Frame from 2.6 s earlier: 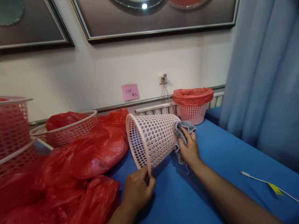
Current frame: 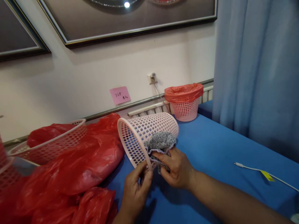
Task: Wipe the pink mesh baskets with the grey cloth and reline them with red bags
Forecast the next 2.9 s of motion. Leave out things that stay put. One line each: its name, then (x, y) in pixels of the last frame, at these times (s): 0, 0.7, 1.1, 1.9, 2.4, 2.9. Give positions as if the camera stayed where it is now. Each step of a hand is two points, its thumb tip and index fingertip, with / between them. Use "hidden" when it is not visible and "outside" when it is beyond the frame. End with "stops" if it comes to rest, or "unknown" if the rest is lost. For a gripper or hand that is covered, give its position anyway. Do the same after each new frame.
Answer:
pink mesh basket: (147, 136) (142, 147) (143, 146) (141, 141) (140, 145) (149, 138)
grey cloth: (160, 145) (169, 136) (179, 137) (157, 152) (160, 147) (154, 167)
left hand: (152, 171)/(153, 170) (156, 182)/(154, 192) (156, 181)/(153, 192) (156, 182)/(152, 175) (149, 177)/(152, 173) (156, 183)/(157, 179)
right hand: (162, 168)/(151, 154) (171, 152)/(165, 138) (177, 138)/(174, 128) (160, 177)/(147, 162) (163, 162)/(156, 150) (157, 189)/(144, 181)

